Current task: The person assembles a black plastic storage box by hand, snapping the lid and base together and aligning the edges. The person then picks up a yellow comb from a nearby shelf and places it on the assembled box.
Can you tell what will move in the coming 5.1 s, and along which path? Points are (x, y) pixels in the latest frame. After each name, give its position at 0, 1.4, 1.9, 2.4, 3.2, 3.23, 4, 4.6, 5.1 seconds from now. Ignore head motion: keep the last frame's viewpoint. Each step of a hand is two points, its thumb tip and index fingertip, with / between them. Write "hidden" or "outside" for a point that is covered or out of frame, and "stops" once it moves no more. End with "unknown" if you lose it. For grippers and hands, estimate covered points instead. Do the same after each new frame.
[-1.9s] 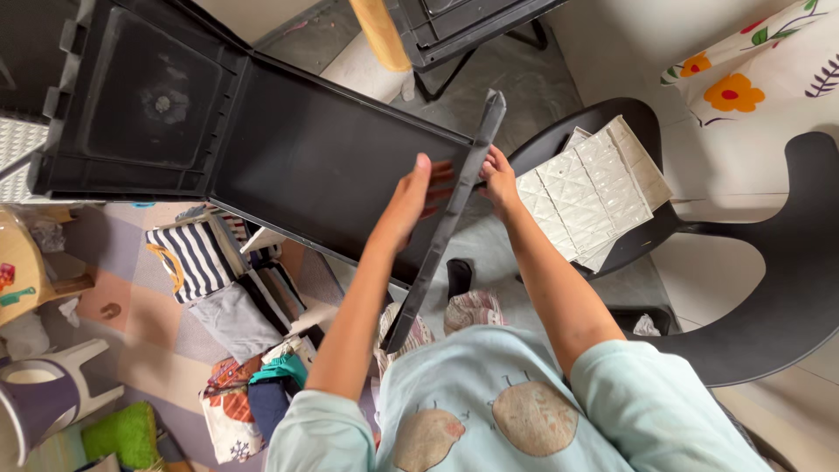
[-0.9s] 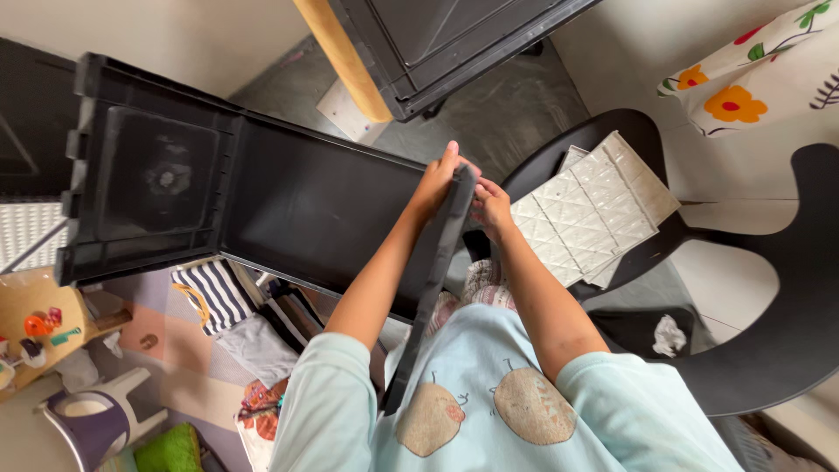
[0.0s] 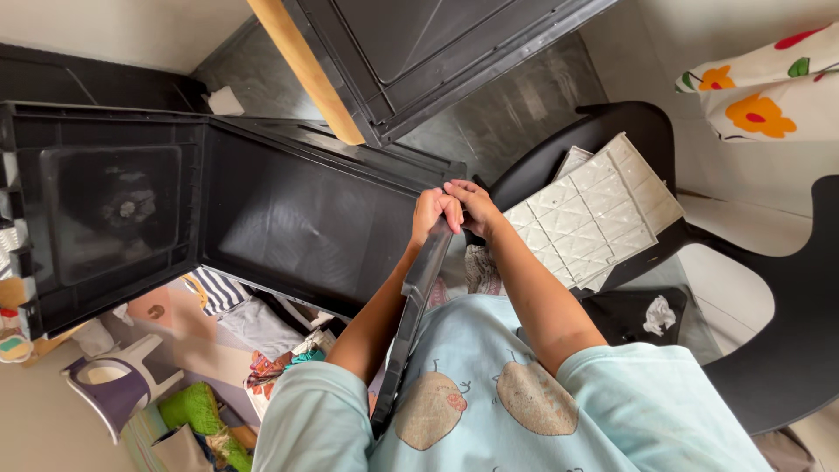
black plastic side panel: (413, 302) (419, 296) (441, 254) (445, 211) (422, 215) (422, 214) (442, 279) (429, 293) (429, 293)
left hand: (436, 187)/(451, 223) (386, 371)/(399, 321) (383, 415)/(373, 360) (356, 448)/(353, 412) outside/(313, 452) (332, 471)/(315, 450) outside/(340, 471) outside (188, 370)/(186, 361)
right hand: (452, 185)/(451, 184) (459, 211)/(442, 225) (450, 240)/(425, 250) (434, 256)/(423, 266) (424, 268)/(415, 272) (423, 271)/(416, 273) (400, 414)/(400, 393) outside (205, 342)/(198, 321)

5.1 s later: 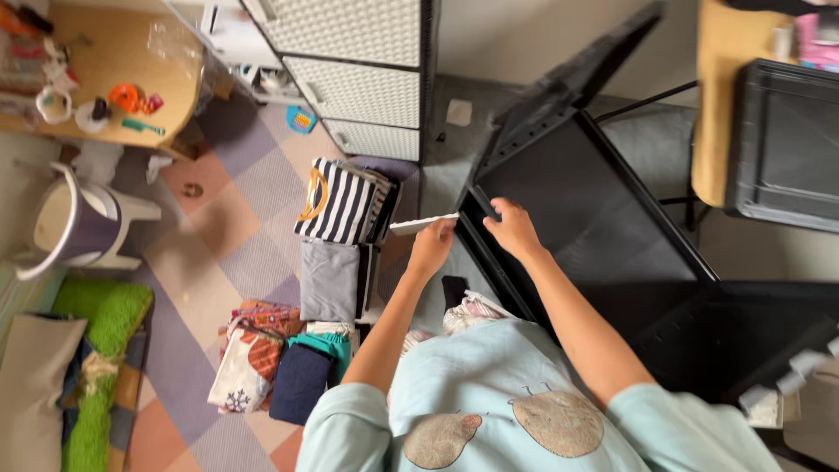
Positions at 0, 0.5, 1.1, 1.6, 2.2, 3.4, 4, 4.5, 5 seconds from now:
black plastic side panel: (564, 94) (570, 125) (571, 144) (568, 144) (564, 133) (573, 128) (575, 137) (583, 145) (568, 144)
left hand: (448, 229)/(453, 221) (463, 210)/(469, 214) (478, 210)/(495, 211) (479, 213)/(496, 214) (479, 206)/(490, 212) (484, 199)/(493, 204) (487, 205)/(493, 219) (489, 207)/(495, 221) (481, 207)/(492, 215)
right hand: (488, 222)/(495, 203) (483, 216)/(494, 197) (477, 211)/(483, 202) (480, 216)/(484, 207) (474, 197)/(484, 193) (492, 186)/(507, 177) (500, 188)/(512, 185) (508, 199)/(516, 202) (499, 207)/(495, 207)

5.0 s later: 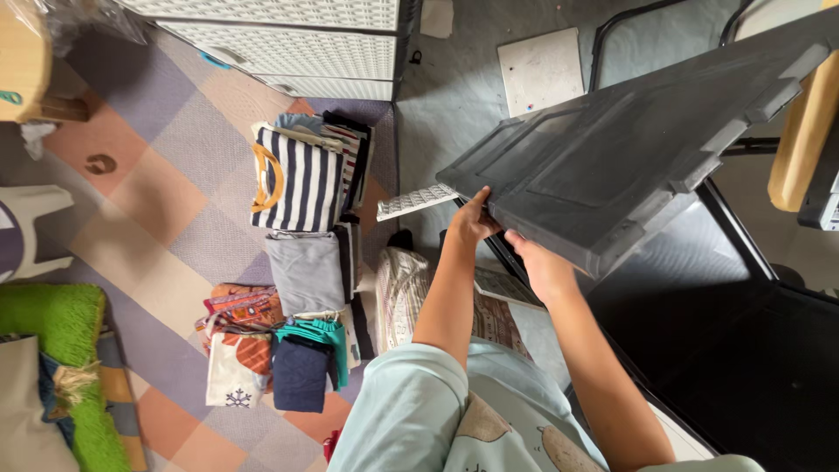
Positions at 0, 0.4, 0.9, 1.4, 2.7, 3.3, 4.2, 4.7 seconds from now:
black plastic side panel: (642, 151) (639, 149) (639, 174) (659, 211) (670, 202) (646, 183) (645, 222) (657, 224)
left hand: (487, 185)/(500, 193) (487, 182)/(500, 190) (484, 182)/(497, 204) (482, 193)/(483, 218) (482, 187)/(485, 209) (514, 198)/(510, 193) (671, 222)/(642, 185) (765, 148)/(725, 150)
right hand: (524, 231)/(517, 223) (540, 200)/(508, 196) (497, 222)/(487, 229) (523, 235)/(507, 250) (527, 257)/(514, 264) (525, 251)/(510, 261) (736, 130)/(704, 138) (737, 120)/(708, 124)

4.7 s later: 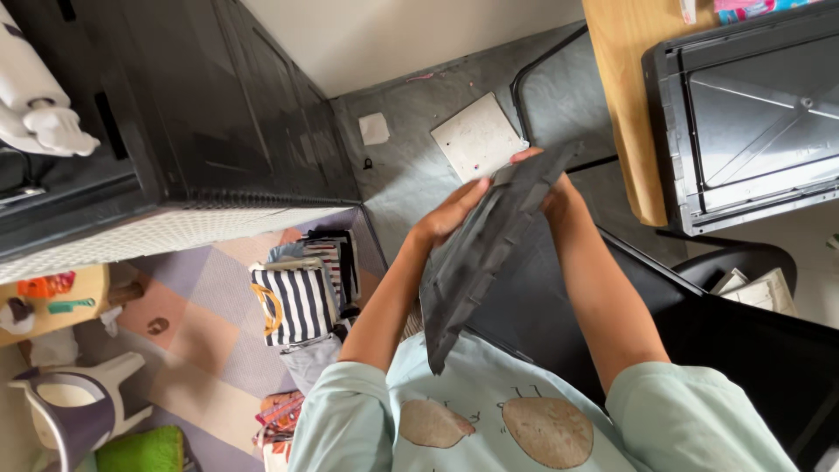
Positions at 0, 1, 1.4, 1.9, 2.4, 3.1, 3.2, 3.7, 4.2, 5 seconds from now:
black plastic side panel: (488, 249) (423, 198) (419, 185) (453, 200) (398, 210) (460, 282) (467, 299) (514, 373) (470, 370) (577, 255)
left hand: (486, 177)/(499, 179) (481, 173)/(478, 165) (475, 175)/(475, 172) (471, 173)/(467, 169) (470, 162)/(472, 158) (535, 223)/(508, 205) (527, 252)/(515, 237) (454, 358)/(439, 272) (393, 379)/(377, 285) (467, 303)/(464, 219)
right hand: (527, 146)/(512, 156) (497, 187)/(499, 180) (507, 177)/(506, 177) (497, 178)/(499, 180) (498, 172)/(498, 170) (524, 255)/(527, 230) (532, 278)/(542, 251) (514, 388)/(532, 377) (479, 441)/(487, 433) (577, 328)/(600, 315)

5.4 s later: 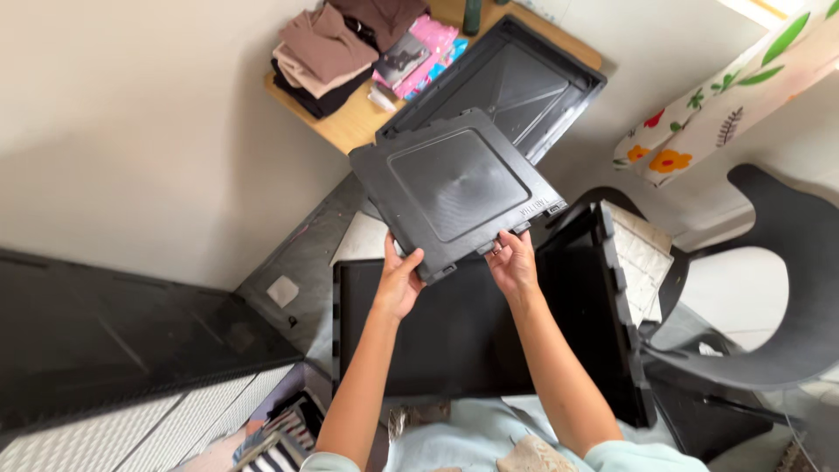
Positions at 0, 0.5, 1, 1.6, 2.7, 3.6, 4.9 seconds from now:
black plastic side panel: (455, 187) (470, 141) (515, 207) stops
black plastic side panel: (596, 308) (596, 308) (596, 308) (596, 308) (623, 318) (628, 314) (621, 304)
left hand: (422, 251)/(396, 222) (454, 201)/(434, 185) (458, 229)/(451, 210) (458, 356)/(463, 335) (548, 418)/(561, 402) (560, 415)/(555, 400) (570, 389)/(560, 358)
right hand: (501, 232)/(512, 213) (492, 208)/(516, 181) (519, 222)/(520, 201) (513, 378)/(509, 358) (587, 424)/(592, 411) (593, 428)/(597, 420) (603, 385)/(592, 389)

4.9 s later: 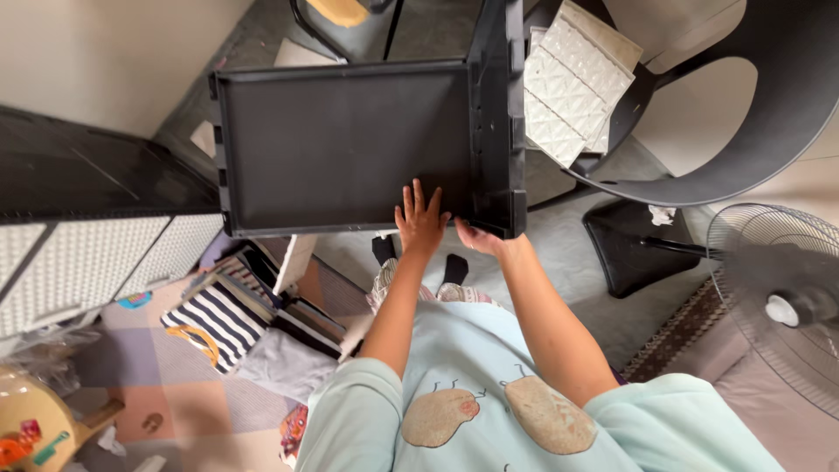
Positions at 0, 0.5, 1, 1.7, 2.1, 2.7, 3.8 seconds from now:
black plastic side panel: (498, 118) (492, 129) (495, 131) (506, 124) (506, 121) (503, 140) (485, 115)
left hand: (448, 213)/(438, 185) (456, 231)/(453, 201) (459, 223)/(454, 216) (404, 216)/(403, 244) (391, 213)/(422, 216) (387, 213)/(413, 218) (411, 210)/(426, 212)
right hand: (487, 207)/(477, 212) (484, 209)/(471, 222) (476, 211)/(462, 221) (489, 199)/(485, 214) (483, 215)/(479, 218) (476, 227)/(480, 230) (475, 202)/(480, 211)

